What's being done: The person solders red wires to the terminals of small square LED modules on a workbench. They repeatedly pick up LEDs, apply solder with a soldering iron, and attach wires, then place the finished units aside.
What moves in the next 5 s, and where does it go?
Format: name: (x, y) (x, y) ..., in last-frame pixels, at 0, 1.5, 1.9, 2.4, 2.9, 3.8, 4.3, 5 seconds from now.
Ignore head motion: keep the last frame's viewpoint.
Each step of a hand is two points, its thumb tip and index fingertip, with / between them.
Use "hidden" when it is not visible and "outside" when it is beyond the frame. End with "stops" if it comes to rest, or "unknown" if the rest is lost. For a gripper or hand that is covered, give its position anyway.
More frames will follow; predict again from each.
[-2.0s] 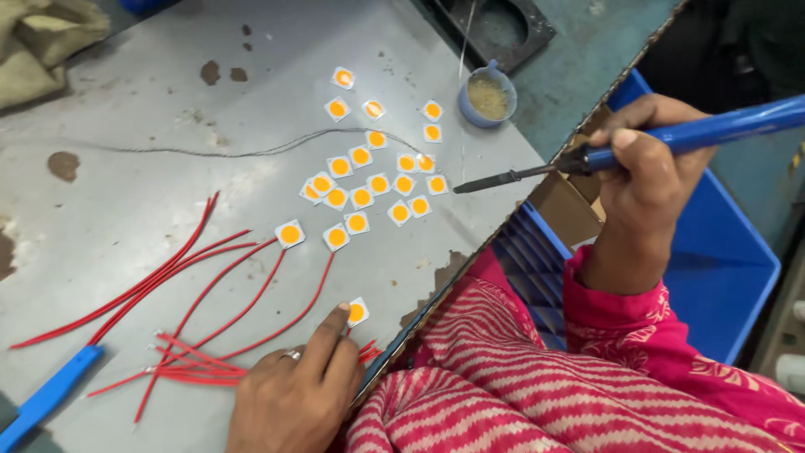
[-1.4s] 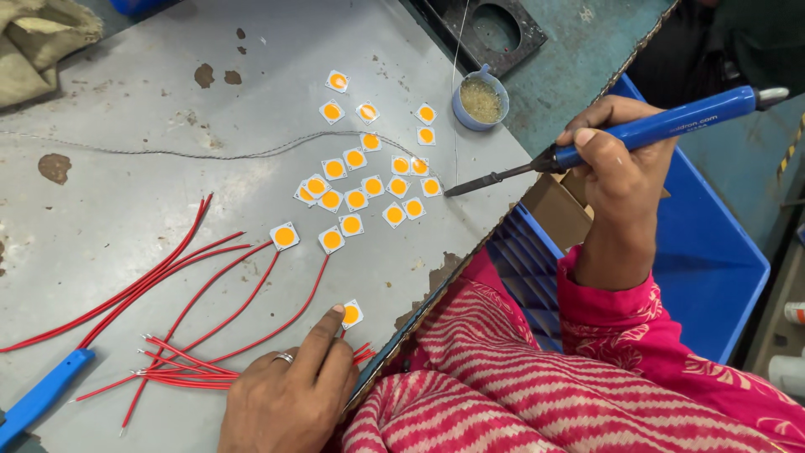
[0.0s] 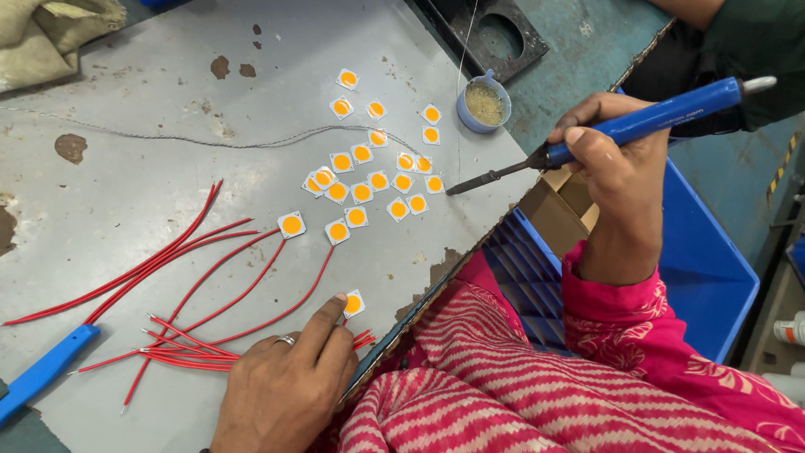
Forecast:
blue soldering iron: (566, 152) (397, 191) (393, 205) (393, 209) (385, 225) (491, 225) (493, 239) (489, 237)
small bunch of red wires: (229, 359) (228, 326) (232, 323) (240, 317) stops
square yellow LED module: (352, 303) (311, 192) stops
square yellow LED module: (356, 216) (356, 216) (356, 216) (356, 264) (350, 263) (352, 259) (357, 257) (358, 254)
left hand: (342, 348)/(328, 349) (339, 310)/(334, 301) (344, 310)/(335, 298) (363, 315)/(350, 292) (361, 312)/(346, 300) (358, 320)/(349, 289) (362, 325)/(349, 295) (356, 312)/(348, 297)
right hand: (579, 135)/(565, 141) (383, 254)/(392, 206) (381, 273)/(383, 223) (394, 260)/(386, 227) (388, 272)/(380, 244) (486, 219)/(487, 214) (488, 240)/(490, 235) (479, 239)/(485, 236)

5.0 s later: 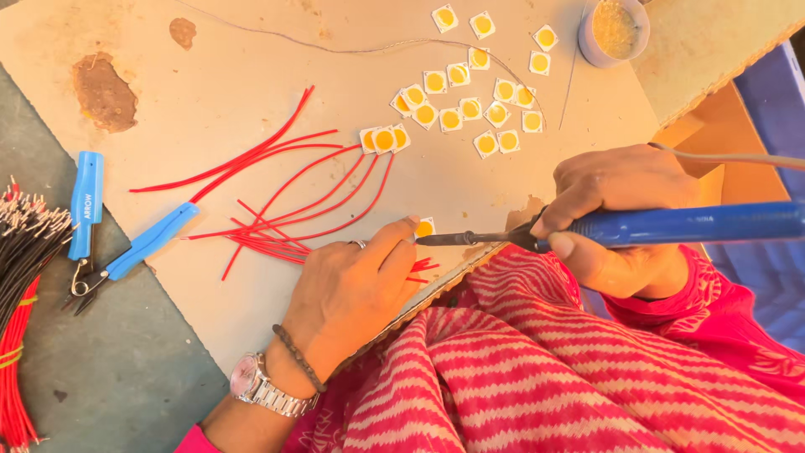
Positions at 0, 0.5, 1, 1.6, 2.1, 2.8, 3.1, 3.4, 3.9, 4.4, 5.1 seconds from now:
blue soldering iron: (563, 232) (582, 225) (571, 227) (591, 209) (562, 224) (589, 198) (567, 88) (429, 78) (498, 119) (467, 137) (466, 150)
small bunch of red wires: (306, 255) (308, 255) (307, 255) (307, 256) (308, 257) (307, 256) (315, 255) (314, 254) (272, 249) (259, 250) (291, 241)
square yellow LED module: (424, 229) (424, 231) (424, 230) (425, 231) (424, 230) (424, 231) (423, 232) (422, 231) (376, 183) (355, 152) (379, 154)
square yellow LED module: hidden hidden hidden hidden hidden hidden hidden hidden (443, 187) (452, 170) (441, 196)
left hand: (407, 271)/(401, 255) (412, 278)/(400, 259) (415, 282)/(402, 263) (414, 283)/(400, 261) (417, 278)/(403, 251) (411, 281)/(401, 257) (411, 278)/(403, 255) (410, 276)/(402, 253) (369, 227)/(357, 213) (350, 201)/(341, 187) (387, 236)/(388, 201)
right hand: (551, 232)/(559, 228) (578, 226)/(582, 219) (564, 225)/(565, 217) (587, 209)/(583, 202) (554, 222)/(555, 217) (605, 198)/(599, 183) (563, 134)/(556, 97) (448, 133)/(417, 89) (486, 172)/(485, 139) (466, 180)/(458, 154) (446, 213)/(456, 171)

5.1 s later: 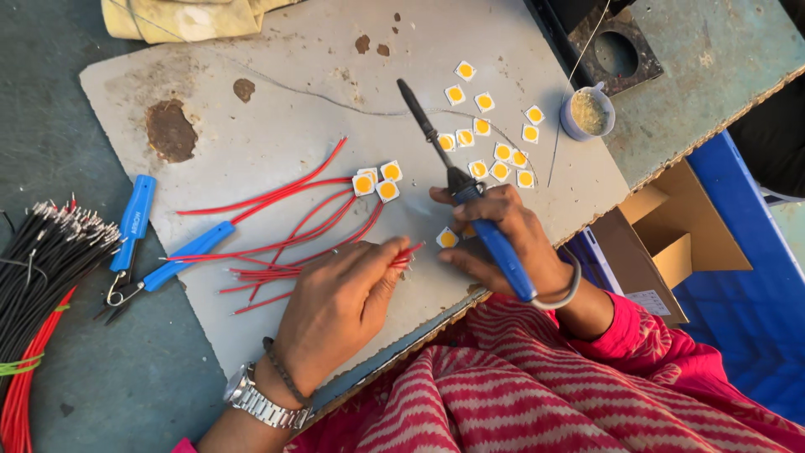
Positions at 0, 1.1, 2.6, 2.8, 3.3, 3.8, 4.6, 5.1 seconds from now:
blue soldering iron: (470, 198) (463, 231) (544, 180) (550, 182) (581, 244) (560, 260) (558, 268) (550, 272)
small bunch of red wires: (306, 269) (318, 281) (321, 282) (320, 282) (322, 281) (324, 280) (321, 286) (320, 288)
square yellow LED module: (447, 238) (432, 261) (430, 271) stops
left hand: (396, 271)/(399, 238) (408, 297)/(399, 284) (408, 310)/(402, 292) (410, 309)/(404, 289) (410, 305)/(409, 283) (408, 299)/(406, 292) (412, 308)/(404, 300) (413, 310)/(406, 298)
right hand: (449, 254)/(462, 214) (435, 278)/(452, 245) (550, 170)/(544, 168) (554, 170)/(547, 168) (599, 243)/(586, 232) (560, 260)/(555, 248) (558, 268)/(557, 257) (544, 274)/(543, 268)

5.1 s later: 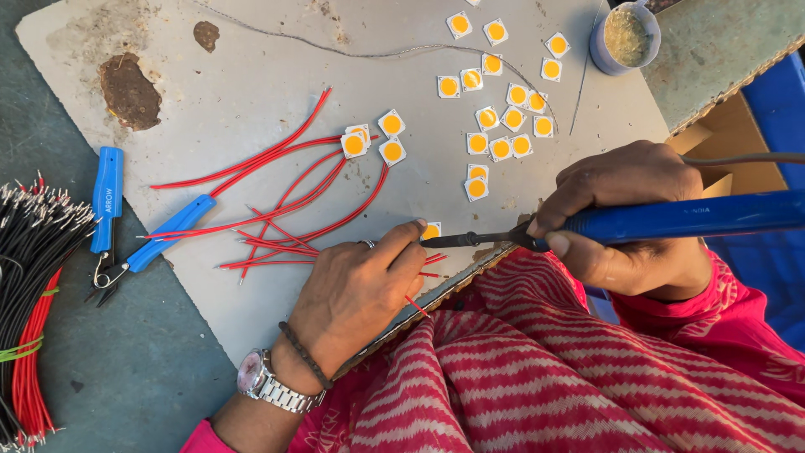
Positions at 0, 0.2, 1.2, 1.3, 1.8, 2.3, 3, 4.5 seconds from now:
blue soldering iron: (561, 232) (566, 227) (642, 242) (624, 233) (507, 178) (506, 163) (479, 213) (608, 238)
small bunch of red wires: (316, 253) (315, 254) (299, 263) (289, 260) (289, 254) (303, 252) (312, 249) (326, 248)
square yellow LED module: (430, 233) (431, 233) (419, 226) (406, 193) (392, 173) stops
square yellow LED module: (475, 189) (475, 189) (475, 189) (475, 189) (475, 189) (465, 201) (439, 243) (439, 240)
left hand: (415, 272)/(406, 260) (416, 277)/(406, 261) (394, 272)/(387, 257) (388, 249)/(379, 234) (386, 250)/(391, 223) (404, 260)/(405, 235) (420, 270)/(405, 263) (423, 268)/(420, 256)
right hand: (554, 234)/(554, 226) (558, 230)/(557, 223) (668, 260)/(657, 235) (637, 241)/(639, 226) (484, 212)/(491, 202) (469, 219)/(494, 185) (452, 254)/(466, 232) (601, 239)/(602, 222)

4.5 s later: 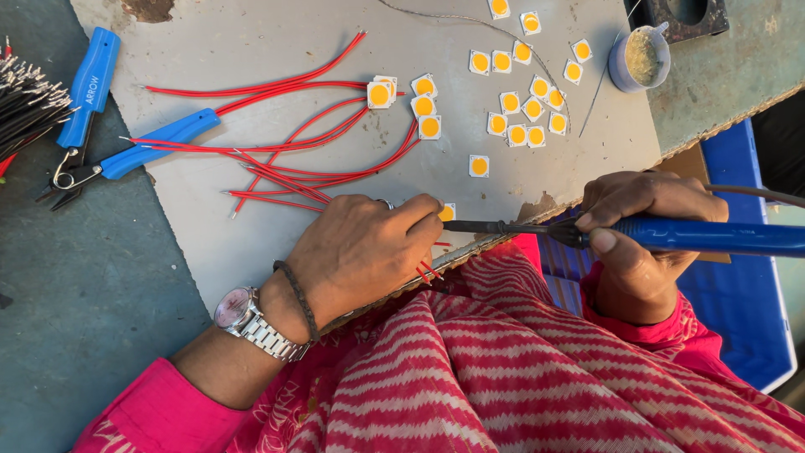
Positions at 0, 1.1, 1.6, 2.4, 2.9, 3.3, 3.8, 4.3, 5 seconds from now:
blue soldering iron: (604, 233) (605, 234) (596, 243) (589, 246) (611, 226) (631, 196) (622, 145) (575, 79) (560, 95)
left hand: (421, 242)/(420, 230) (429, 243)/(420, 233) (426, 243)/(421, 229) (429, 246)/(424, 228) (425, 245)/(417, 235) (420, 255)/(407, 244) stops
right hand: (598, 232)/(600, 218) (598, 234)/(601, 221) (582, 241)/(586, 233) (570, 250)/(578, 239) (604, 224)/(605, 210) (627, 197)/(622, 189) (616, 136)/(612, 131) (564, 66)/(558, 64) (543, 87)/(543, 79)

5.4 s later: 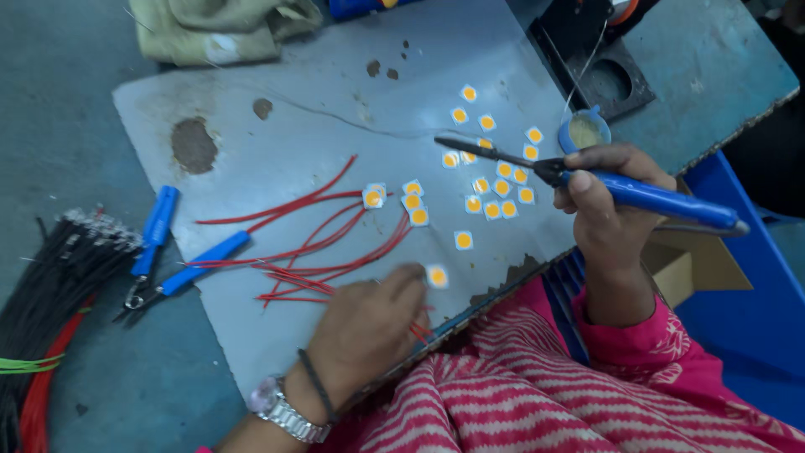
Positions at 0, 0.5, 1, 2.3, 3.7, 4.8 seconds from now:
blue soldering iron: (579, 179) (506, 211) (488, 225) (497, 247) (571, 280) (557, 283)
small bunch of red wires: (333, 292) (265, 286) (317, 305) (327, 300) stops
square yellow LED module: (438, 276) (379, 213) (375, 177) stops
square yellow LED module: (463, 240) (463, 240) (448, 261) (435, 277) stops
square yellow LED module: (474, 204) (469, 208) (428, 257) stops
left hand: (422, 312)/(416, 292) (347, 246)/(345, 231) (408, 291)/(410, 265) (418, 306)/(420, 285) (424, 306)/(419, 295) (425, 308)/(418, 301)
right hand: (578, 173)/(574, 163) (483, 239)/(490, 217) (461, 267)/(474, 234) (482, 273)/(488, 233) (565, 282)/(565, 273) (551, 286)/(552, 274)

